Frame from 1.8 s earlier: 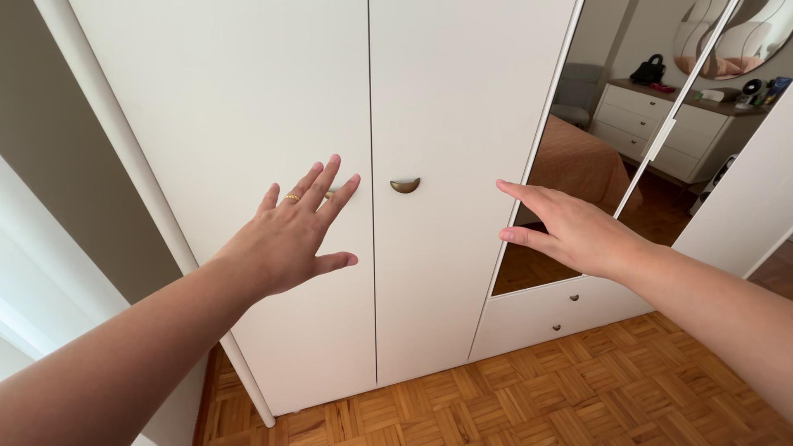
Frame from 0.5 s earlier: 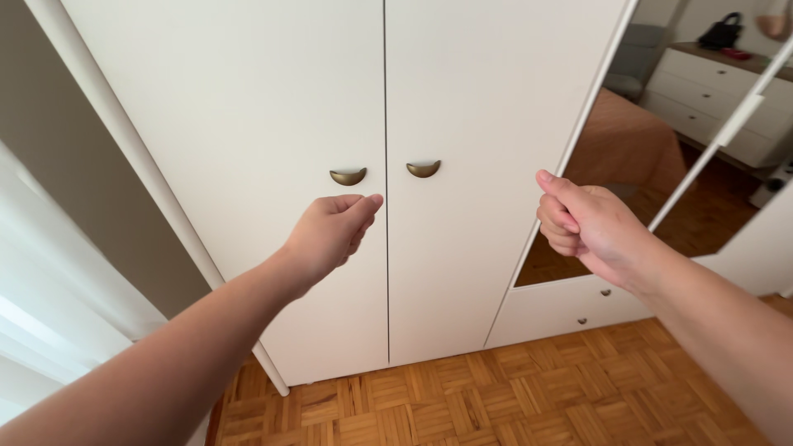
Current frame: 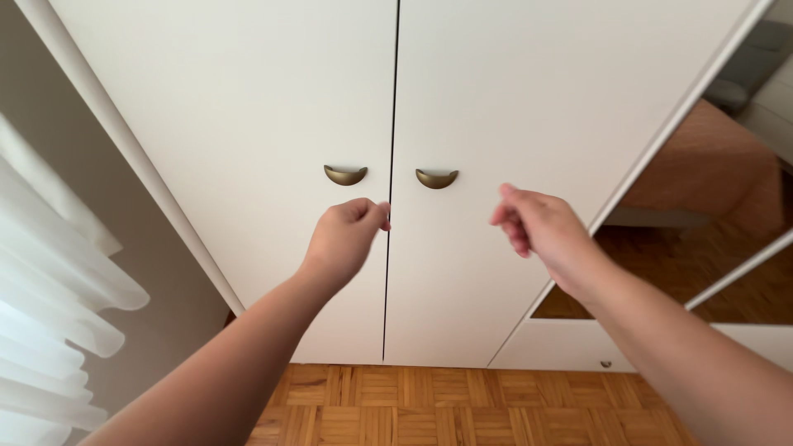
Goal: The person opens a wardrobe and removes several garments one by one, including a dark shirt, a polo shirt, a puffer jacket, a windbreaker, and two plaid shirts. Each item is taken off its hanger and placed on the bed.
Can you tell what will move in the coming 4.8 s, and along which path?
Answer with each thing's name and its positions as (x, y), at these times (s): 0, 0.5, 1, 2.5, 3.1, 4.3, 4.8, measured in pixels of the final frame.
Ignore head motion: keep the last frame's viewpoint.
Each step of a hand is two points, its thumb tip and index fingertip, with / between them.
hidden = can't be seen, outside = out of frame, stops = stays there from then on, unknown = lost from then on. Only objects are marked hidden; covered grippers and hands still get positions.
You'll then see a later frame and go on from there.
white wardrobe door with brass handle: (520, 167) (520, 167) (493, 172) (628, 256) (791, 298) outside outside
left hand: (380, 209)/(378, 236) (390, 230)/(391, 186) (405, 248)/(403, 201) (620, 293)/(608, 262) outside (767, 315)/(774, 296) (476, 171)/(443, 202)
right hand: (506, 189)/(501, 225) (420, 196)/(421, 176) (418, 210)/(413, 188) (715, 264)/outside outside outside (561, 146)/(577, 222)

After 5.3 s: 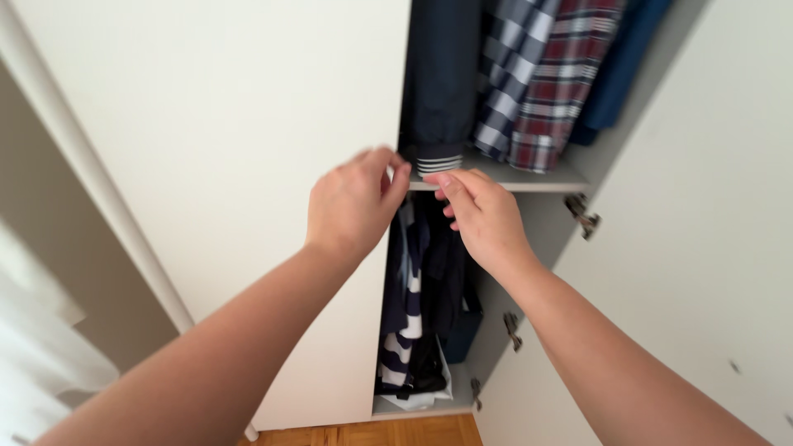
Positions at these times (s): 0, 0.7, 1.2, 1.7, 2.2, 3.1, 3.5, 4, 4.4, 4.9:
white wardrobe door with brass handle: (235, 173) (235, 173) (263, 100) (237, 105) (104, 120) outside outside outside stops
left hand: (407, 170)/(398, 178) (382, 149)/(366, 95) (397, 136)/(376, 58) (360, 160)/(317, 53) (202, 230)/(79, 94) outside outside outside/(99, 57) outside outside
right hand: (447, 176)/(433, 182) (387, 130)/(380, 111) (389, 135)/(385, 145) (354, 170)/(373, 207) (207, 275)/(231, 264) outside (55, 277)/(65, 220) (247, 55)/(248, 58) outside/(342, 19) outside

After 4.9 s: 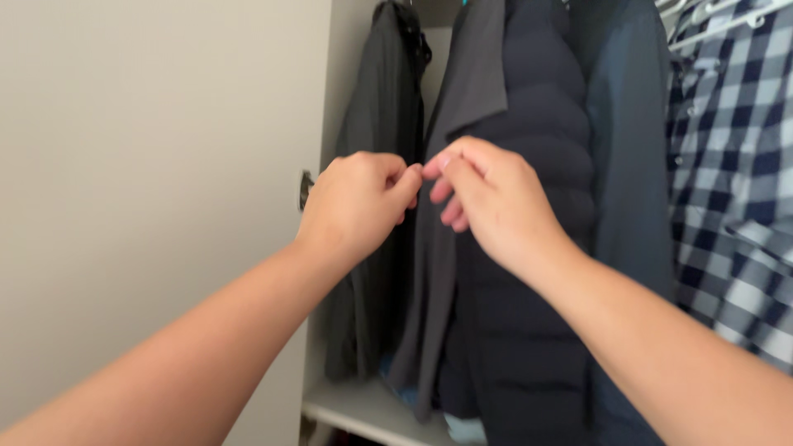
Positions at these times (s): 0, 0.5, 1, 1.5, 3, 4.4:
dark jacket on teal hanger: (372, 235) (372, 235) (372, 235) (433, 83) (446, 63) (404, 103)
left hand: (416, 170)/(402, 207) (428, 28)/(420, 39) outside outside outside outside
right hand: (449, 158)/(431, 175) (454, 12)/(450, 25) outside/(455, 16) (453, 5)/(455, 31) (505, 11)/(503, 24) (453, 19)/outside

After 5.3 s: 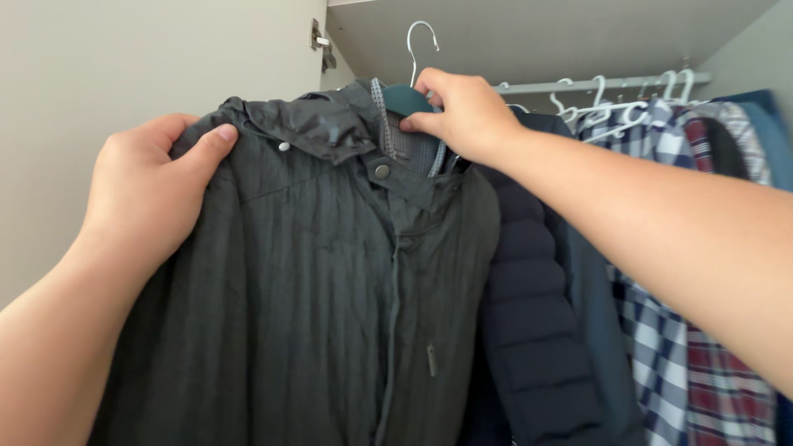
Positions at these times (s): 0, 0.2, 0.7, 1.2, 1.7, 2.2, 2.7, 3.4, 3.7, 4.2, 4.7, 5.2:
dark jacket on teal hanger: (328, 297) (383, 317) outside hidden hidden hidden hidden hidden hidden hidden hidden hidden
left hand: (225, 134)/(218, 146) (257, 163)/(250, 173) (444, 315)/(445, 314) outside unknown
right hand: (405, 129)/(422, 106) (444, 132)/(462, 101) (736, 262)/(769, 199) unknown

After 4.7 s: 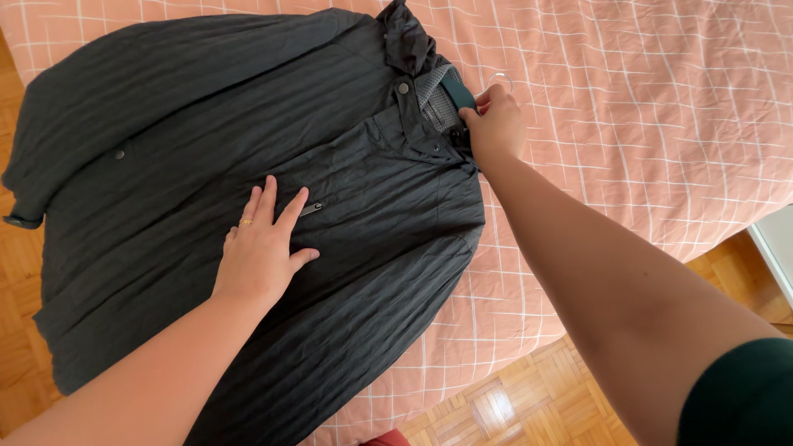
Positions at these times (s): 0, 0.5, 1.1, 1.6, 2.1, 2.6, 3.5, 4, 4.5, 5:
dark jacket on teal hanger: (242, 204) (192, 203) (192, 203) (192, 203) (192, 203) hidden hidden hidden hidden hidden
left hand: (316, 257)/(304, 191) (249, 220)/(236, 174) unknown
right hand: (464, 112)/(481, 106) (441, 74)/(454, 89) unknown

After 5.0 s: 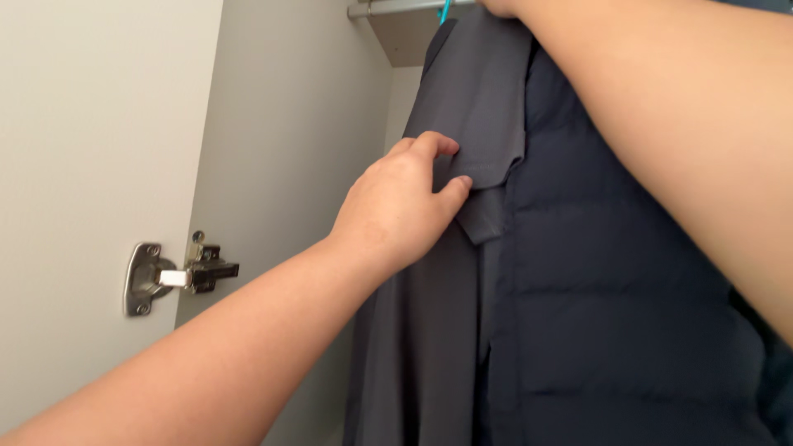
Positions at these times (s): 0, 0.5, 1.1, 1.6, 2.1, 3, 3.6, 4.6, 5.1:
gray polo shirt on turquoise hanger: (434, 248) (434, 248) (475, 204) (493, 191) (633, 259) hidden hidden hidden hidden
left hand: (463, 181)/(445, 151) (478, 172)/(450, 139) (487, 162)/(455, 130) (482, 140)/(450, 110) (561, 96)/(501, 96) unknown

